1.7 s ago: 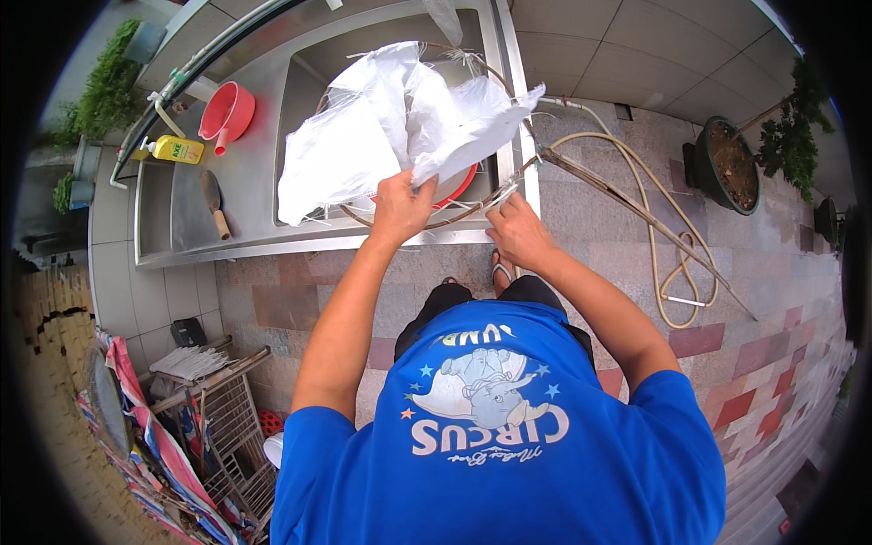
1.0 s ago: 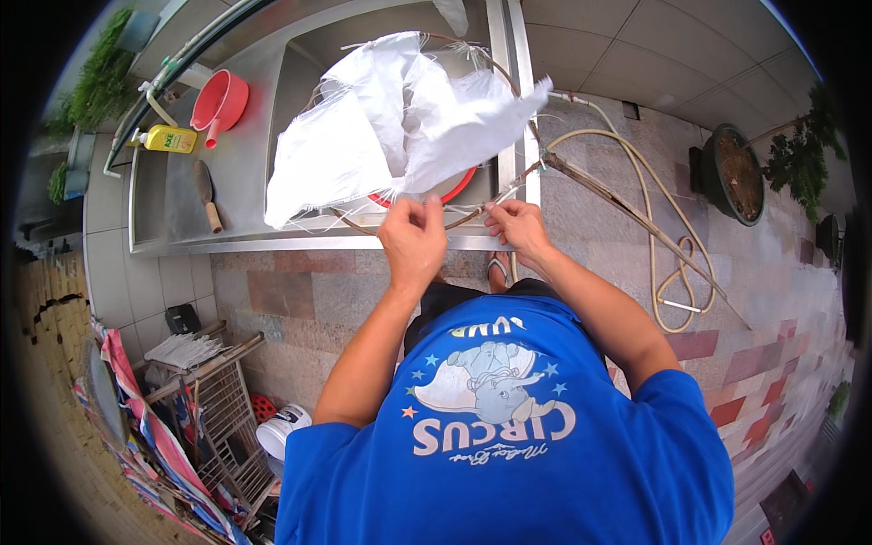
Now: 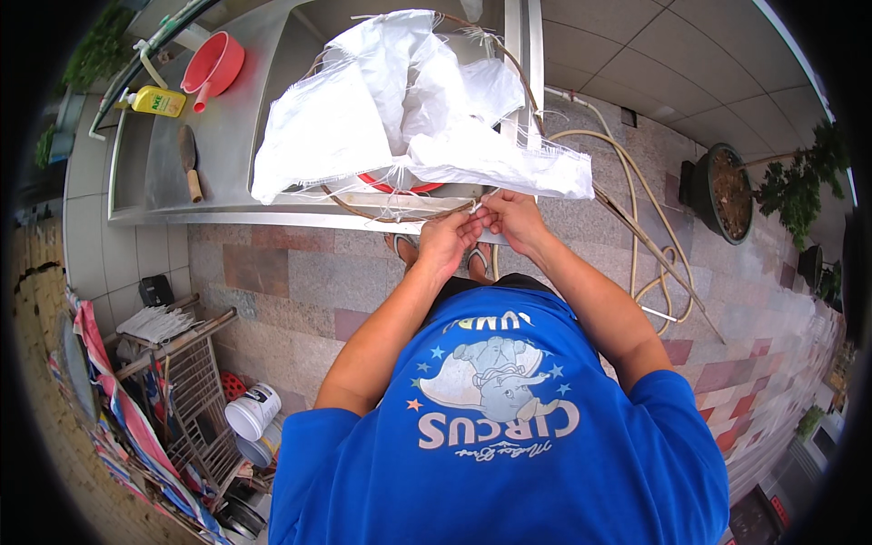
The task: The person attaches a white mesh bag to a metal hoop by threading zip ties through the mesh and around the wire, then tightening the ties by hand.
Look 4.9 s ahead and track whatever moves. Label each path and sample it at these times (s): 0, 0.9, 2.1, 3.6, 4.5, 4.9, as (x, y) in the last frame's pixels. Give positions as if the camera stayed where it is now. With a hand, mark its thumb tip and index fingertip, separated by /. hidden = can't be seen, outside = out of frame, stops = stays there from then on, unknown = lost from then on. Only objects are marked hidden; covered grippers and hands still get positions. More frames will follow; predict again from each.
white zip tie: (478, 203) (474, 207) (473, 205) (462, 223) hidden hidden
left hand: (465, 213)/(473, 208) (469, 214)/(467, 209) (469, 225)/(468, 219) (457, 223)/(458, 218) (441, 250)/(464, 230) (480, 241)/(470, 195)
right hand: (483, 198)/(482, 205) (477, 208)/(479, 216) (475, 213)/(475, 215) (463, 209)/(463, 205) (510, 203)/(501, 193) (495, 217)/(494, 214)

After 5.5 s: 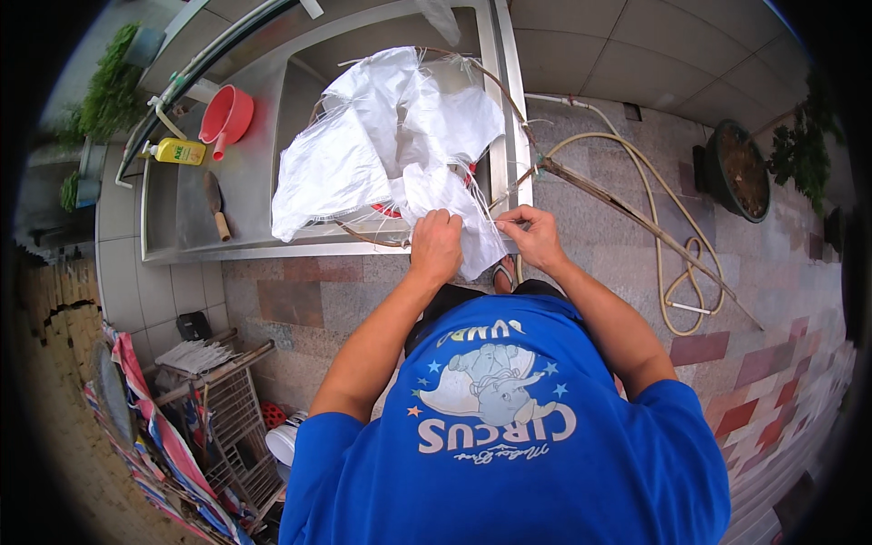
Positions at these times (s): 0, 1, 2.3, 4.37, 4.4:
white zip tie: (490, 218) (470, 248) hidden hidden hidden
right hand: (500, 224)/(500, 221) (479, 262)/(471, 255) (452, 241)/(453, 256) (457, 216)/(453, 210) (454, 218)/(450, 213)

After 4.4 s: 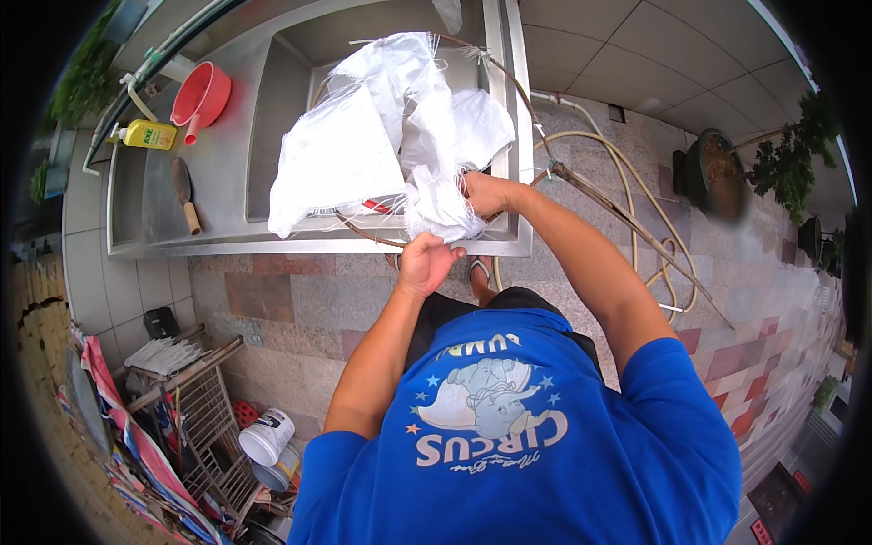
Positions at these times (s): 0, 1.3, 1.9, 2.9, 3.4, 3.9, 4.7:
metal hoop with wooden handle: (470, 147) (478, 146) (481, 145) (492, 145) stops
white zip tie: hidden hidden (510, 190) (499, 185) (494, 173) (515, 201) (519, 218)
left hand: (436, 238)/(451, 210) (458, 243)/(441, 234) (467, 225)/(466, 196) (478, 212)/(472, 212) (483, 227)/(487, 217) (476, 225)/(485, 211) (485, 233)/(490, 191)
right hand: (450, 216)/(444, 210) (477, 212)/(460, 201) (495, 193)/(497, 198) (521, 187)/(531, 187) (519, 178)/(519, 178) (534, 193)/(532, 194) (546, 234)/(535, 230)

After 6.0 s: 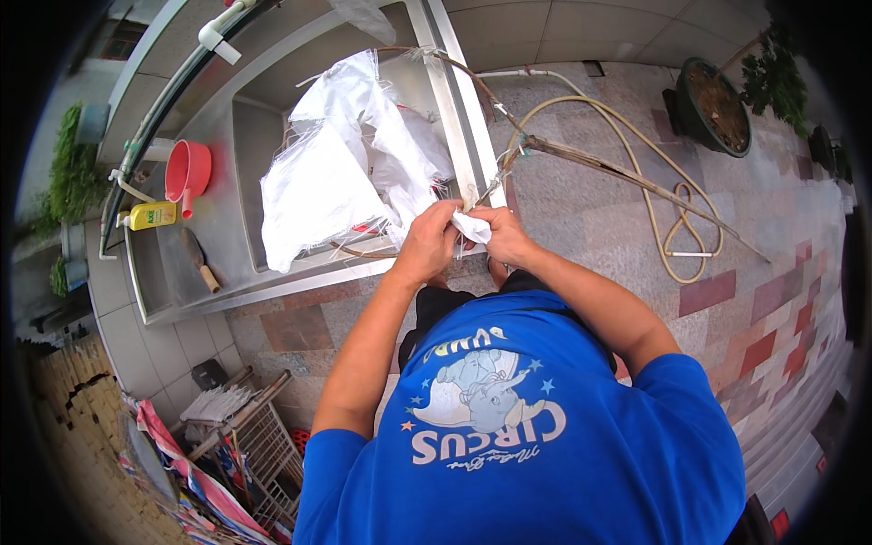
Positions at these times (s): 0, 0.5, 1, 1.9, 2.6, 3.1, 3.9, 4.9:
right hand: (464, 230)/(452, 222) (462, 222)/(455, 222) (459, 212)/(456, 216) (464, 204)/(464, 204) (476, 233)/(470, 225) (485, 228)/(487, 222) (479, 226)/(468, 221) (462, 208)/(469, 203)

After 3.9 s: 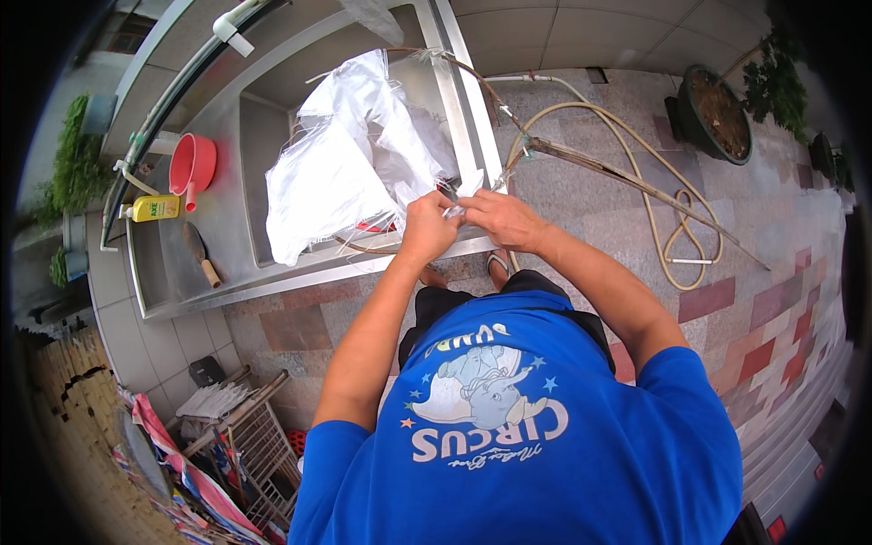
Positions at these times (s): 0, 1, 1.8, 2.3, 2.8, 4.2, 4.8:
white zip tie: (454, 210) (460, 209) (454, 194) (468, 183) (462, 197) (478, 193) (468, 197)
left hand: (462, 214)/(448, 207) (468, 213)/(460, 211) (451, 190)/(448, 196) (484, 188)/(470, 171) (469, 205)/(440, 183) (462, 206)/(459, 180) (461, 204)/(451, 188)
right hand: (482, 224)/(470, 219) (465, 206)/(473, 201) (464, 189)/(465, 192) (466, 205)/(465, 205) (470, 201)/(467, 199) (476, 211)/(475, 212) (477, 200)/(477, 196)

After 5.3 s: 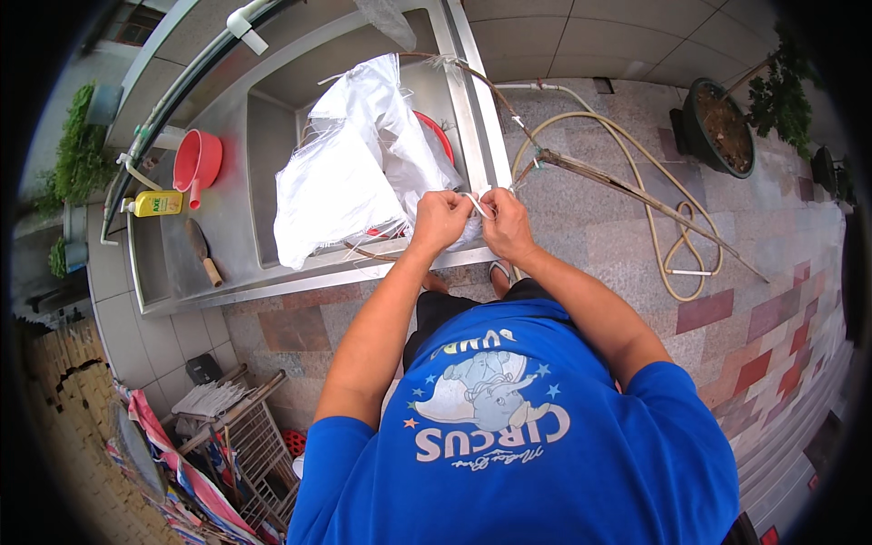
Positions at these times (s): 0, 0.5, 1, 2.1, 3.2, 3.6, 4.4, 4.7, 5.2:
white zip tie: (476, 203) (484, 208) (481, 220) (492, 212) (490, 218) (517, 194) (496, 245) (476, 254) (477, 249)
left hand: (471, 204)/(463, 206) (472, 201)/(471, 207) (448, 204)/(446, 210) (471, 200)/(471, 209) (468, 201)/(460, 207) (463, 147)/(462, 154) (471, 239)/(468, 219) (470, 235)/(455, 219) (468, 223)/(460, 193)
right hand: (482, 205)/(487, 202) (476, 205)/(483, 206) (492, 237)/(498, 245) (507, 222)/(498, 224) (500, 233)/(500, 235) (537, 235)/(537, 239) (505, 263)/(499, 261) (486, 274)/(483, 272) (490, 269)/(486, 270)

